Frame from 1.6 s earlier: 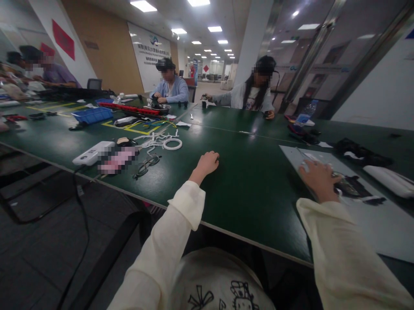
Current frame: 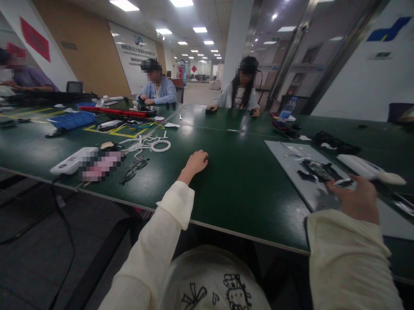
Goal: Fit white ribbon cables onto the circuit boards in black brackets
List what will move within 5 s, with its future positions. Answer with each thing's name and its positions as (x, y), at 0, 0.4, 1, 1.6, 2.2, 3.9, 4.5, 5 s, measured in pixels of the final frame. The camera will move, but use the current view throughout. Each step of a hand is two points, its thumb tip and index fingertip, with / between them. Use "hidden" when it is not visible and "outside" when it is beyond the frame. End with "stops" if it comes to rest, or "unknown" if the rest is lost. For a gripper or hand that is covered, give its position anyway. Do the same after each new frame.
circuit board in black bracket: hidden hidden (313, 165) (297, 146) (230, 174) (223, 170) stops
white ribbon cable: hidden hidden hidden hidden (239, 161) (230, 162) stops
white ribbon cable: hidden hidden hidden hidden (315, 180) hidden (232, 181) (237, 176)
left hand: (207, 160)/(208, 159) (207, 161)/(208, 159) (208, 161)/(209, 159) (208, 161)/(209, 159) (216, 153)/(216, 151) (213, 160)/(216, 156) (217, 157)/(219, 155) (239, 175)/(234, 180)

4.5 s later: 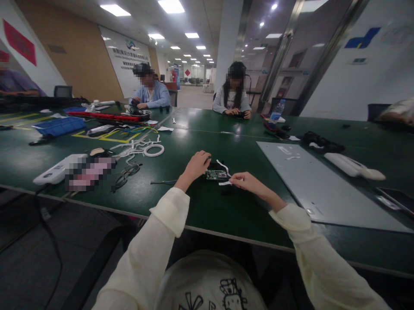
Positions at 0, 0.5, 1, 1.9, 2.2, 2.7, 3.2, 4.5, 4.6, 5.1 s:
long white ribbon cable: (287, 152) (287, 152) (287, 152) (287, 152) (284, 150) (282, 148) (281, 146) (195, 175) stops
left hand: (210, 160)/(212, 158) (232, 177)/(227, 183) (228, 184)/(223, 188) (224, 173)/(220, 177) (224, 174)/(220, 178) (224, 174)/(219, 178) (224, 174)/(219, 178) (218, 169)/(216, 161) (219, 173)/(216, 160) (218, 184)/(214, 163)
right hand: (229, 181)/(231, 186) (231, 178)/(232, 183) (231, 183)/(230, 180) (291, 158)/(299, 157) (283, 159)/(288, 156) unknown

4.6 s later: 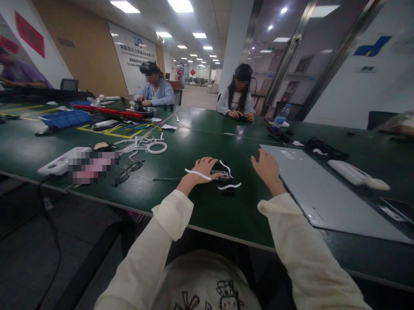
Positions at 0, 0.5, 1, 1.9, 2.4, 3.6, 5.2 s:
gray metal display panel: (320, 187) (320, 187) (321, 186) (312, 183) (272, 173) (221, 178) (221, 178)
circuit board in black bracket: (221, 171) (219, 174) (219, 171) (219, 161) (218, 155) (226, 173) (226, 172)
white ribbon cable: (225, 166) (225, 166) (227, 166) (227, 156) (227, 146) (234, 167) (234, 167)
white ribbon cable: (230, 186) (230, 186) (230, 182) (231, 176) (230, 169) (234, 185) (234, 185)
long white ribbon cable: (198, 174) (197, 174) (195, 173) (194, 170) (191, 168) (204, 175) (203, 176)
left hand: (222, 174)/(219, 161) (220, 185)/(217, 164) (221, 181)/(217, 161) (219, 173)/(215, 150) (218, 167)/(213, 144) (226, 183)/(224, 167) (225, 181)/(223, 167)
right hand: (253, 158)/(259, 152) (267, 167)/(272, 164) (265, 167)/(270, 162) (262, 164)/(263, 161) (233, 172)/(229, 172) (211, 216)/(201, 211) unknown

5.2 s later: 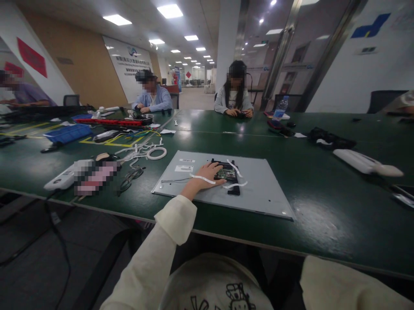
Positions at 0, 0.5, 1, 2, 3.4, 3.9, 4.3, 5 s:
white ribbon cable: (234, 166) (234, 166) (234, 166) (230, 163) stops
long white ribbon cable: (202, 178) (203, 178) (202, 178) (202, 177) (216, 175) stops
left hand: (226, 181)/(224, 166) (226, 181)/(223, 166) (226, 182)/(224, 167) (223, 180)/(222, 165) (229, 167)/(227, 158) (229, 168)/(224, 154) stops

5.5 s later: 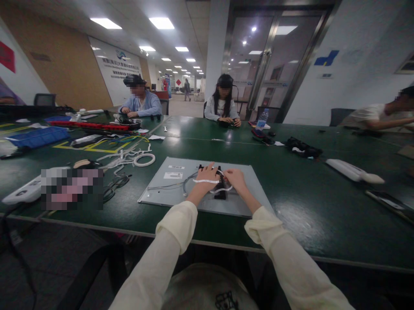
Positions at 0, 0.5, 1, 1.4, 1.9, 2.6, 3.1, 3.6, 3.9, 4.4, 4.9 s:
long white ribbon cable: (206, 181) (205, 180) (206, 177) (205, 178) (202, 182) (201, 190) (199, 192) (195, 189) (198, 191) (201, 192) (194, 192)
left hand: (217, 175)/(217, 168) (217, 175)/(217, 170) (218, 175)/(216, 172) (217, 175)/(216, 169) (217, 171)/(219, 167) (223, 176)/(223, 180) (220, 187)/(218, 192) (219, 183)/(217, 192) (218, 187)/(216, 192) (217, 190)/(213, 192) (209, 191)/(207, 192)
right hand: (224, 173)/(222, 176) (225, 175)/(224, 174) (226, 176)/(227, 174) (236, 179)/(233, 177) (228, 184)/(226, 185) (227, 181)/(226, 179) (223, 188)/(223, 187) (228, 180)/(229, 180) (227, 185)/(228, 184) (226, 188)/(228, 185) (233, 182)/(230, 177)

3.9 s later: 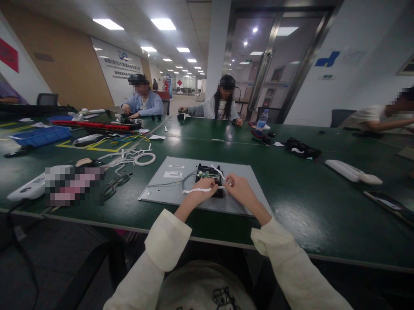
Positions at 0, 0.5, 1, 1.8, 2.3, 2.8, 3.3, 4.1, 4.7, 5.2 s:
gray metal display panel: (206, 183) (206, 183) (206, 183) (206, 183) (206, 183) (206, 183) (206, 183) (206, 183) (207, 187) (229, 178)
long white ribbon cable: (197, 189) (200, 191) (193, 190) (182, 173) (195, 165) (191, 172) (191, 172) (189, 175) stops
left hand: (216, 186)/(215, 191) (216, 189)/(212, 190) (207, 190)/(205, 190) (202, 174)/(202, 175) (194, 159)/(195, 169) (191, 168)/(189, 173) (190, 168)/(188, 173) (189, 171)/(186, 172) (178, 161)/(176, 161) (180, 162)/(178, 162)
right hand: (226, 184)/(226, 183) (224, 187)/(226, 184) (231, 181)/(228, 177) (199, 176)/(196, 176) (205, 170)/(205, 171) (197, 182)/(196, 183) (195, 181)/(193, 182) (189, 186)/(190, 188) (183, 208)/(179, 188) (200, 180)/(202, 168)

